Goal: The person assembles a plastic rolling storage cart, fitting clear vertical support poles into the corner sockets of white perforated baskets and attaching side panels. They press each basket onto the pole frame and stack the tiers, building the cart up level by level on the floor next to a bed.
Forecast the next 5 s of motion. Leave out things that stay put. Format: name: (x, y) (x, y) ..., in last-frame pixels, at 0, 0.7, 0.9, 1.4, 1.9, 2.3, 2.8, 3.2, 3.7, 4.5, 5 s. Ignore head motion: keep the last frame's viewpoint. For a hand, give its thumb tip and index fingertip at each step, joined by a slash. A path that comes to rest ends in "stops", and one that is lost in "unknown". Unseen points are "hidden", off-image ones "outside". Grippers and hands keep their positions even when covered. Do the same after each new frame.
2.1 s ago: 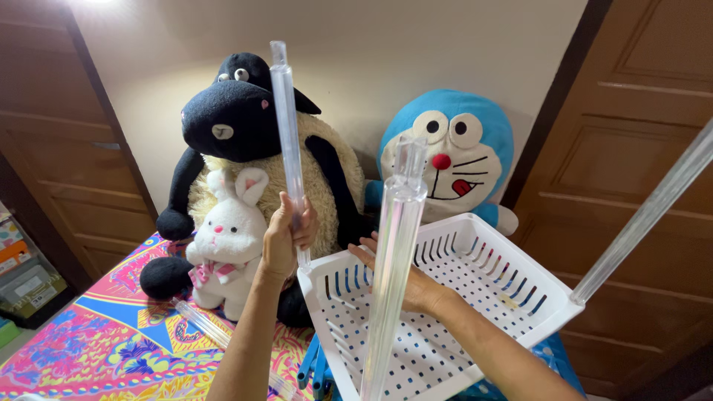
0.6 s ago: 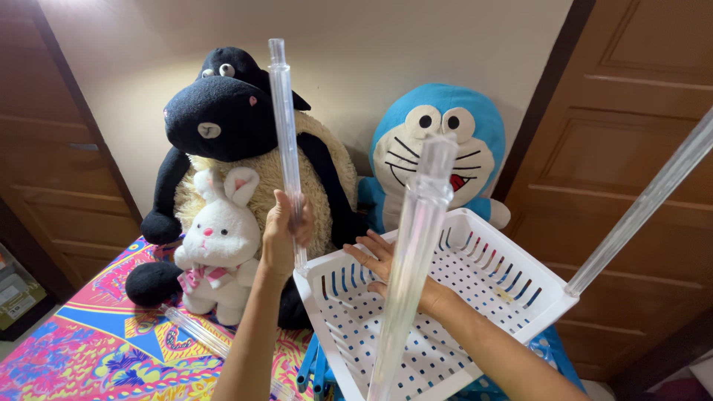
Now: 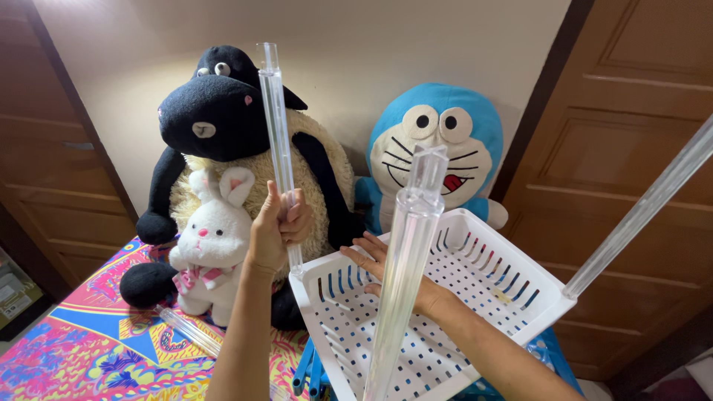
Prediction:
white perforated basket with clear poles: (432, 306) (432, 306) (429, 304) (427, 310) (425, 308) (428, 314) (448, 330) (459, 369) (456, 367) (474, 396) outside
clear plastic support pole: (282, 158) (279, 162) (280, 163) (289, 161) (290, 154) (283, 156) (266, 145) (312, 154) (334, 159) (348, 167) (278, 169)
left hand: (267, 182)/(289, 219) (267, 185)/(288, 225) (267, 186)/(288, 225) (281, 211)/(300, 197) (293, 262)/(274, 246) (330, 305)/(286, 287) (333, 338)/(324, 307) (344, 336)/(342, 307) (344, 322)/(346, 313) (333, 376)/(346, 326) outside/(276, 362)
right hand: (367, 292)/(342, 248) (368, 290)/(343, 249) (369, 290)/(343, 249) (372, 298)/(351, 249) (403, 329)/(399, 296) (551, 299)/(568, 288) (600, 331)/(606, 301) outside/(662, 389) (449, 344)/(448, 306) (432, 308)/(414, 270) (404, 305)/(371, 294)

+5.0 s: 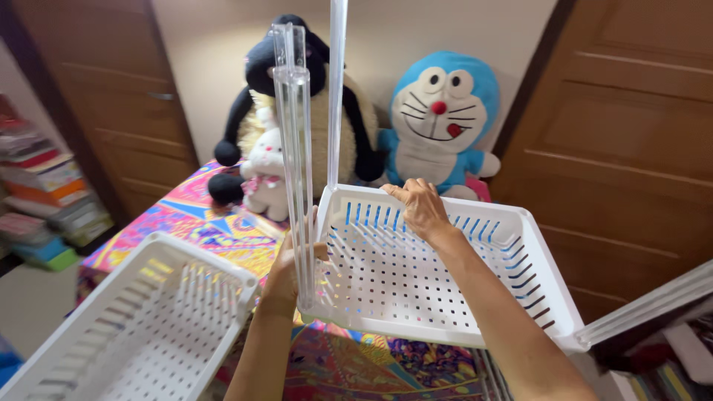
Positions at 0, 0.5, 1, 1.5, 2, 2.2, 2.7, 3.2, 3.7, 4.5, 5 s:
white perforated basket with clear poles: (435, 273) (346, 266) (283, 273) (286, 262) (287, 268) (288, 267) (286, 264) (287, 267) (287, 271) (291, 261) (290, 261)
clear plastic support pole: (335, 84) (154, 90) (31, 112) (88, 100) (81, 106) (66, 98) (51, 106) (49, 99) (94, 93) (99, 101) (99, 101)
left hand: (323, 247)/(322, 212) (218, 300)/(207, 231) (143, 316)/(102, 262) (134, 251)/(121, 223) (111, 137)/(119, 139) (72, 133)/(110, 159) (51, 140)/(101, 147) (43, 141)/(80, 170) (95, 138)/(127, 171) (83, 132)/(131, 166) (82, 133)/(129, 168)
right hand: (406, 198)/(384, 189) (307, 195)/(269, 186) (225, 216)/(182, 209) (235, 209)/(187, 200) (234, 212)/(184, 204) (232, 207)/(183, 205) (229, 210)/(183, 207) (215, 207)/(180, 209) (225, 193)/(185, 204) (226, 203)/(192, 206) (230, 207)/(190, 207)

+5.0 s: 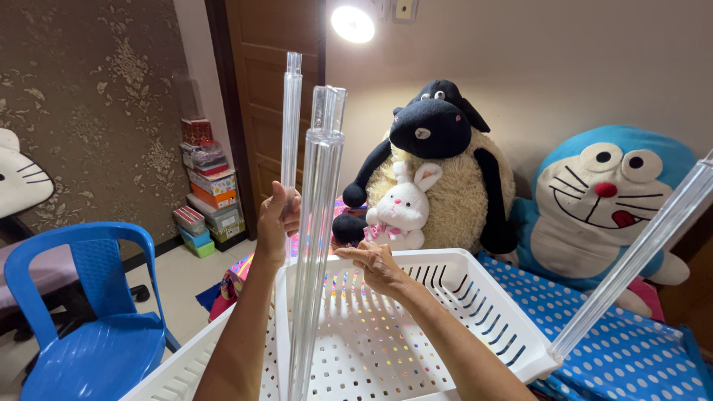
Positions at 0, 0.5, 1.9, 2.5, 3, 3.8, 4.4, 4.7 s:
white perforated basket with clear poles: (405, 329) (405, 331) (322, 342) outside outside (230, 382) (331, 325) (408, 318)
clear plastic support pole: (290, 154) (288, 156) (98, 185) outside outside outside (86, 192) (223, 156)
left hand: (272, 179)/(294, 210) (292, 206)/(297, 197) (146, 358)/(182, 328) outside outside outside outside/(167, 378) (244, 394)/(269, 350)
right hand: (358, 256)/(327, 250) (356, 256)/(328, 248) (312, 317)/(296, 290) (295, 386)/(288, 385) (317, 393)/(337, 389) (292, 384)/(286, 376) (376, 353)/(366, 343) (453, 352)/(431, 342)

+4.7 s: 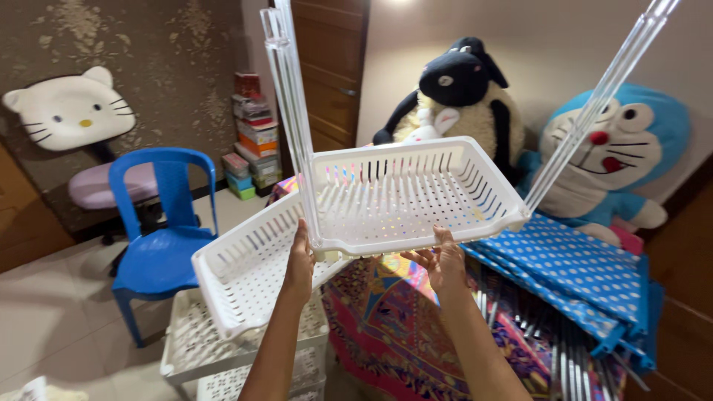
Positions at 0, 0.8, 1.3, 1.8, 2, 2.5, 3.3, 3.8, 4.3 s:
white perforated basket with clear poles: (410, 198) (557, 225) stops
clear plastic support pole: (295, 67) (484, 94) (496, 100) stops
white perforated basket: (265, 265) (265, 265) (265, 265) (265, 265) (265, 265) (286, 249) (273, 229) (168, 275) outside
left hand: (300, 214)/(313, 209) (467, 222)/(449, 209) (479, 229)/(460, 206) (440, 228)/(428, 206) (371, 223)/(365, 205) (241, 276)/(212, 254) (199, 294)/(168, 268) (70, 373)/(12, 354) outside
right hand: (438, 220)/(425, 220) (566, 240)/(555, 245) (569, 233)/(544, 250) (549, 241)/(519, 268) (469, 244)/(459, 261) (372, 225)/(397, 215) (360, 209)/(365, 206) (286, 229)/(291, 226) (118, 331)/(132, 322)

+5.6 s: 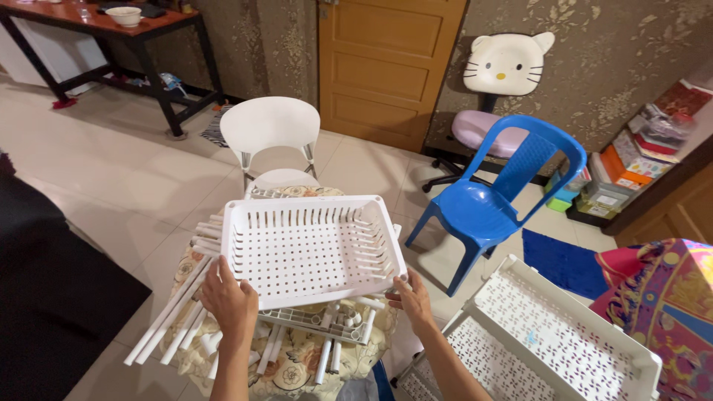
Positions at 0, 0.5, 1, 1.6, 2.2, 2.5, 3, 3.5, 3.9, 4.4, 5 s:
white perforated basket with clear poles: hidden hidden hidden outside outside outside (675, 327) (594, 320) stops
clear plastic support pole: outside outside outside outside outside outside (663, 133) (578, 156) (575, 156) (570, 154) (570, 154)
white perforated basket: (310, 251) (406, 251) stops
left hand: (245, 280)/(221, 252) (358, 260)/(349, 224) outside outside outside outside (571, 275)/(552, 249) (507, 282)/(492, 265) (511, 289)/(482, 259) (549, 318)/(547, 294) outside
right hand: (394, 272)/(399, 262) (473, 289)/(476, 276) outside unknown

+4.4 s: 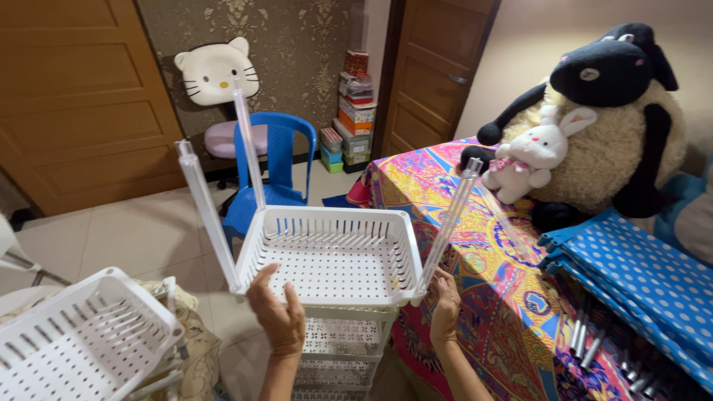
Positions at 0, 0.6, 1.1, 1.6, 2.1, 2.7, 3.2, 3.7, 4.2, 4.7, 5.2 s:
clear plastic support pole: (508, 221) (508, 221) (508, 221) (508, 221) (501, 214) (475, 209) (474, 186) (465, 170) (453, 161) (427, 165) (423, 166)
left hand: (287, 282)/(275, 265) (389, 236)/(390, 225) (438, 260)/(446, 257) (486, 232)/(469, 211) (486, 239)/(471, 218) (434, 224)/(443, 214) (386, 209)/(389, 201) (387, 201)/(386, 189) (385, 209)/(384, 204) stops
right hand: (442, 273)/(432, 260) (489, 252)/(484, 243) (497, 248)/(494, 239) (506, 242)/(516, 216) (501, 244)/(505, 238) (472, 245)/(464, 227) (448, 215)/(447, 208) (423, 191)/(428, 183) (415, 201)/(416, 190) (407, 210)/(410, 200) (411, 197)/(409, 188)

